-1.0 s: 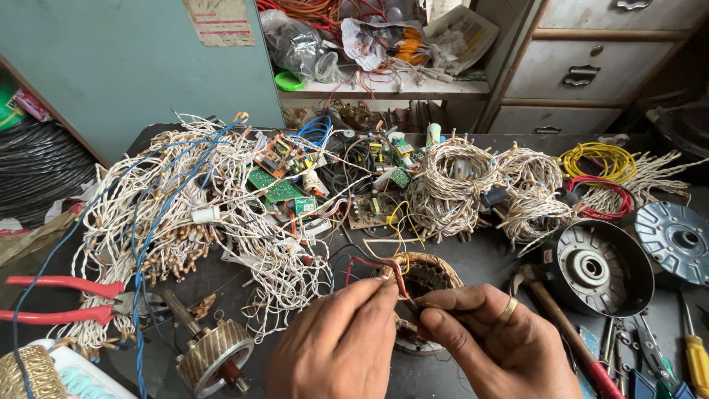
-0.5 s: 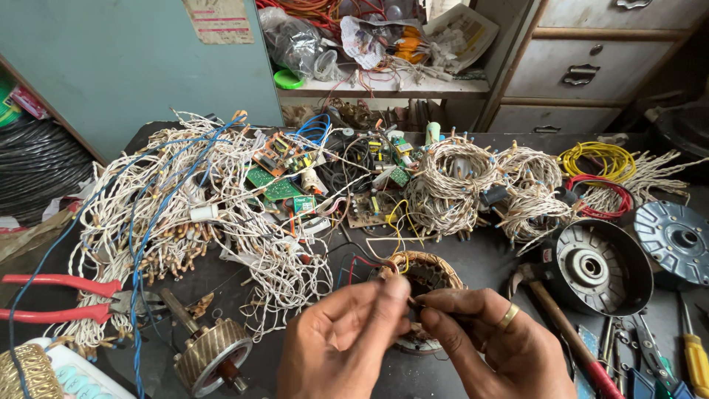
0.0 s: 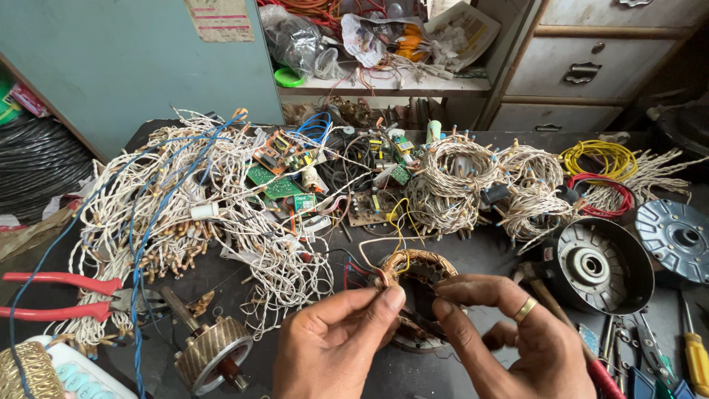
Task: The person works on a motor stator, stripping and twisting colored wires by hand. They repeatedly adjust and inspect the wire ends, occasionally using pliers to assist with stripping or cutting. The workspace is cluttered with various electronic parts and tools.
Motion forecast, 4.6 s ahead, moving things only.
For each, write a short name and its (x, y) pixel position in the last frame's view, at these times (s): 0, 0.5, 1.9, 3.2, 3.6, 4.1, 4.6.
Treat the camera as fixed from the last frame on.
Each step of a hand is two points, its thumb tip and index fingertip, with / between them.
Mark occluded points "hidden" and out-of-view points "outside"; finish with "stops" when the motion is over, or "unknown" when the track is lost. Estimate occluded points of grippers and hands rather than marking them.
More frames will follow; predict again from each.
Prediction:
small dark metal blade: (439, 299) (436, 303) (437, 307) (432, 316) (436, 319) (441, 305) (438, 310)
left hand: (392, 292)/(397, 291) (390, 288)/(405, 290) (395, 294)/(406, 282) stops
right hand: (444, 317)/(450, 299) (435, 325)/(438, 303) (430, 323)/(438, 303) (431, 336)/(438, 315) (433, 339)/(438, 318) (436, 325)/(447, 306) (430, 327)/(435, 308)

